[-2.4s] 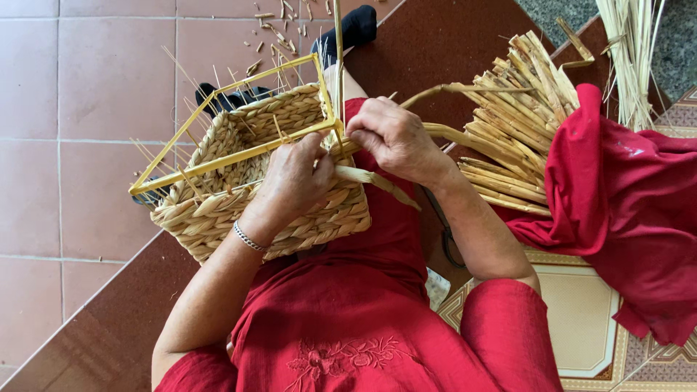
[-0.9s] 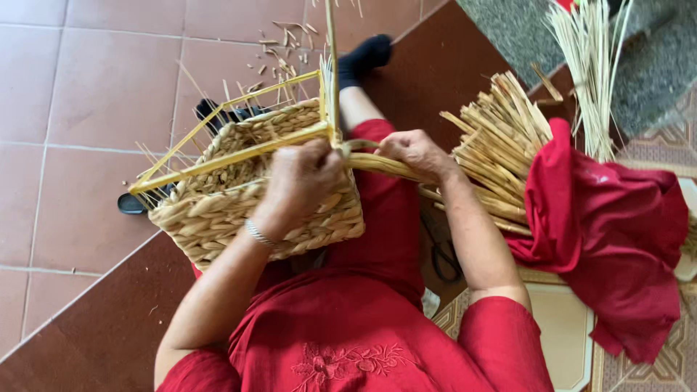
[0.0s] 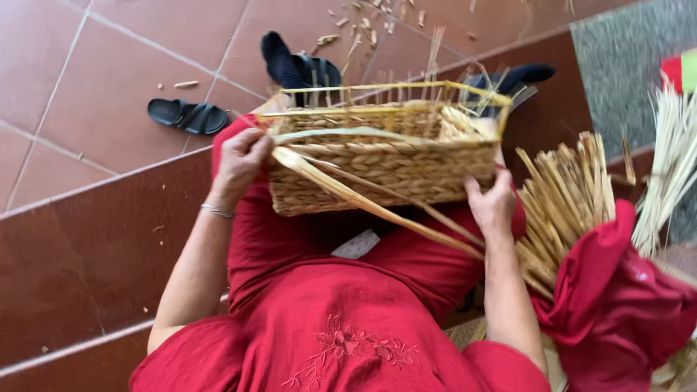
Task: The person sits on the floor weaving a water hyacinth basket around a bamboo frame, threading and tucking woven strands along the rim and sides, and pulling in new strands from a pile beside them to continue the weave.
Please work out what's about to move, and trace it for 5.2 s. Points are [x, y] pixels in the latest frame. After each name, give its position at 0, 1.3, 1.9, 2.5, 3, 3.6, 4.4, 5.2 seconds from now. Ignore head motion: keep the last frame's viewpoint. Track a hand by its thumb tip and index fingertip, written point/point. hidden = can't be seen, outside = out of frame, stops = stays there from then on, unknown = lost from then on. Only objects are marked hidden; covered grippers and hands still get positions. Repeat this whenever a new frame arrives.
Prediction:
woven water hyacinth basket with yellow frame: [381, 155] [392, 145] [396, 148] stops
left hand: [272, 138]/[275, 140] [310, 140]/[309, 123] [313, 136]/[304, 107] [310, 161]/[312, 138] [306, 161]/[317, 132] [311, 151]/[318, 142] [334, 142]/[335, 135] [336, 157]/[329, 148]
right hand: [469, 176]/[496, 164] [357, 123]/[362, 125] [335, 157]/[350, 156] [329, 177]/[336, 158] [342, 165]/[336, 159] [339, 140]/[341, 134] [355, 183]/[361, 177] [361, 130]/[365, 129]

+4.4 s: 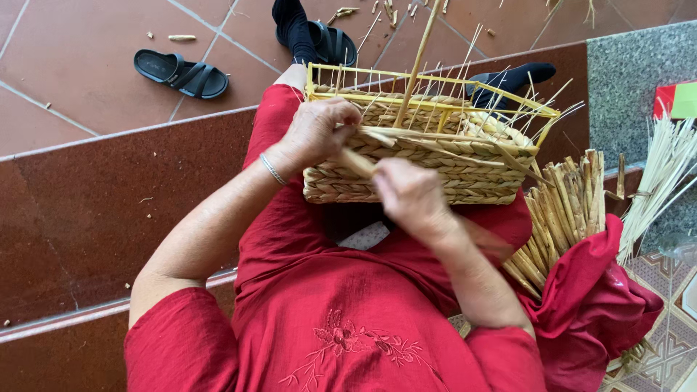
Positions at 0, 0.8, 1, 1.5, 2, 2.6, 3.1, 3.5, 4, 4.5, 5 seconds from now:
left hand: [353, 129]/[355, 122] [355, 146]/[348, 135] [354, 130]/[357, 121] [337, 148]/[337, 143] [352, 122]/[348, 102] [353, 128]/[359, 121] [353, 141]/[370, 133] [363, 163]/[364, 146] [352, 162]/[360, 149] [363, 129]/[361, 124] [363, 139]/[376, 124]
right hand: [373, 175]/[379, 170] [386, 121]/[390, 120] [383, 125]/[391, 123] [364, 133]/[389, 135] [388, 150]/[408, 156] [380, 159]/[377, 143] [369, 170]/[377, 150] [368, 141]/[374, 135] [375, 139]/[388, 135] [381, 148]/[393, 149] [396, 185]/[409, 175]

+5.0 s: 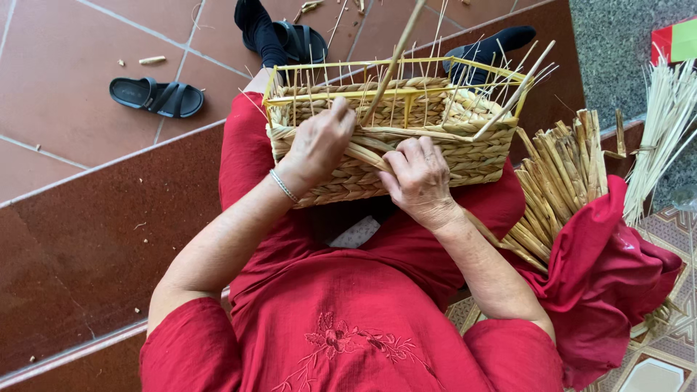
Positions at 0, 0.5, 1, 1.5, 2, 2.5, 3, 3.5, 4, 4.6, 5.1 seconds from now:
left hand: [338, 131]/[348, 114] [343, 152]/[354, 133] [356, 117]/[355, 116] [340, 143]/[345, 138] [352, 116]/[345, 115] [351, 118]/[344, 104] [359, 124]/[371, 110] [372, 148]/[361, 132] [356, 146]/[362, 138] [361, 121]/[358, 117] [365, 121]/[359, 89]
right hand: [376, 173]/[387, 160] [379, 120]/[386, 117] [401, 121]/[413, 126] [363, 123]/[391, 120] [383, 140]/[400, 138] [381, 167]/[385, 149] [402, 123]/[412, 120] [393, 115]/[395, 110] [375, 125]/[392, 109] [391, 140]/[406, 141] [468, 143]/[489, 144]

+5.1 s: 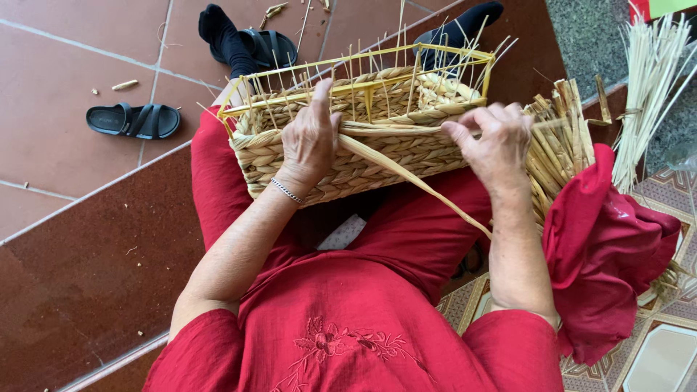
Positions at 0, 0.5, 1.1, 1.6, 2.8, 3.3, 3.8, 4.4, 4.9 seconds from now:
woven water hyacinth basket with yellow frame: [357, 128] [355, 129] [357, 127] [356, 127] [355, 126] [357, 129] [360, 132] [359, 141] [359, 148]
left hand: [335, 116]/[323, 85] [341, 117]/[352, 105] [356, 124]/[352, 109] [342, 131]/[345, 124] [367, 140]/[371, 125] [365, 120]/[355, 116] [247, 42]/[256, 40] [348, 140]/[358, 136] [357, 119]/[351, 125]
right hand: [441, 125]/[462, 124] [395, 147]/[405, 145] [393, 84]/[401, 87] [359, 116]/[385, 111] [397, 133]/[390, 124] [367, 111]/[379, 90] [368, 114]/[372, 100] [347, 151]/[360, 126] [360, 151]/[368, 141]

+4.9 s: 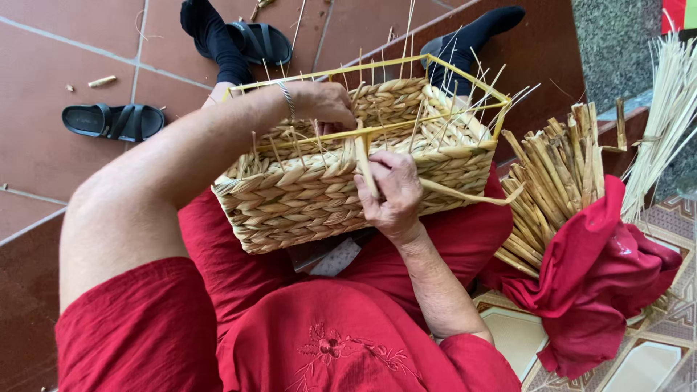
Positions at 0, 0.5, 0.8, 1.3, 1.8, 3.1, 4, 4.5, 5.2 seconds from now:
woven water hyacinth basket with yellow frame: [357, 161] [353, 158] [354, 160] [358, 165] [353, 160] [351, 146] [348, 150] [348, 138] [340, 134]
left hand: [357, 125]/[350, 130] [359, 82]/[335, 99] [356, 127]/[350, 132] [374, 143]/[378, 141] [334, 93]/[349, 77] [355, 141]/[358, 135] [225, 192]/[209, 176] [218, 156]/[206, 131] [287, 132]/[290, 125]
right hand: [358, 173]/[366, 165] [355, 170]/[359, 163] [357, 172]/[363, 166] [389, 152]/[405, 140] [388, 154]/[412, 159] [383, 174]/[399, 188] [431, 136]/[458, 126] [456, 133]/[472, 133] [460, 173]/[486, 167]

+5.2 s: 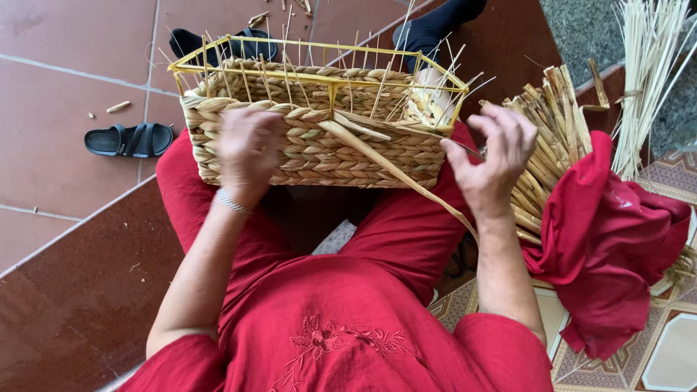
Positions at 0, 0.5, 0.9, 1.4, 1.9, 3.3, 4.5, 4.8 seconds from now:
woven water hyacinth basket with yellow frame: [320, 120] [319, 120] [321, 121] [321, 121] [318, 123] [315, 123] [301, 132] [302, 130]
left hand: [272, 123]/[273, 114] [344, 117]/[350, 104] [354, 147]/[350, 128] [343, 139]/[349, 123] [356, 107]/[351, 90] [383, 143]/[373, 128] [357, 122]/[354, 112] [356, 136]/[351, 121]
right hand: [439, 144]/[461, 133] [391, 159]/[399, 158] [375, 109]/[387, 110] [369, 118]/[388, 120] [383, 129]/[393, 132] [388, 128]/[394, 127] [493, 143]/[493, 150] [480, 129]/[492, 122]

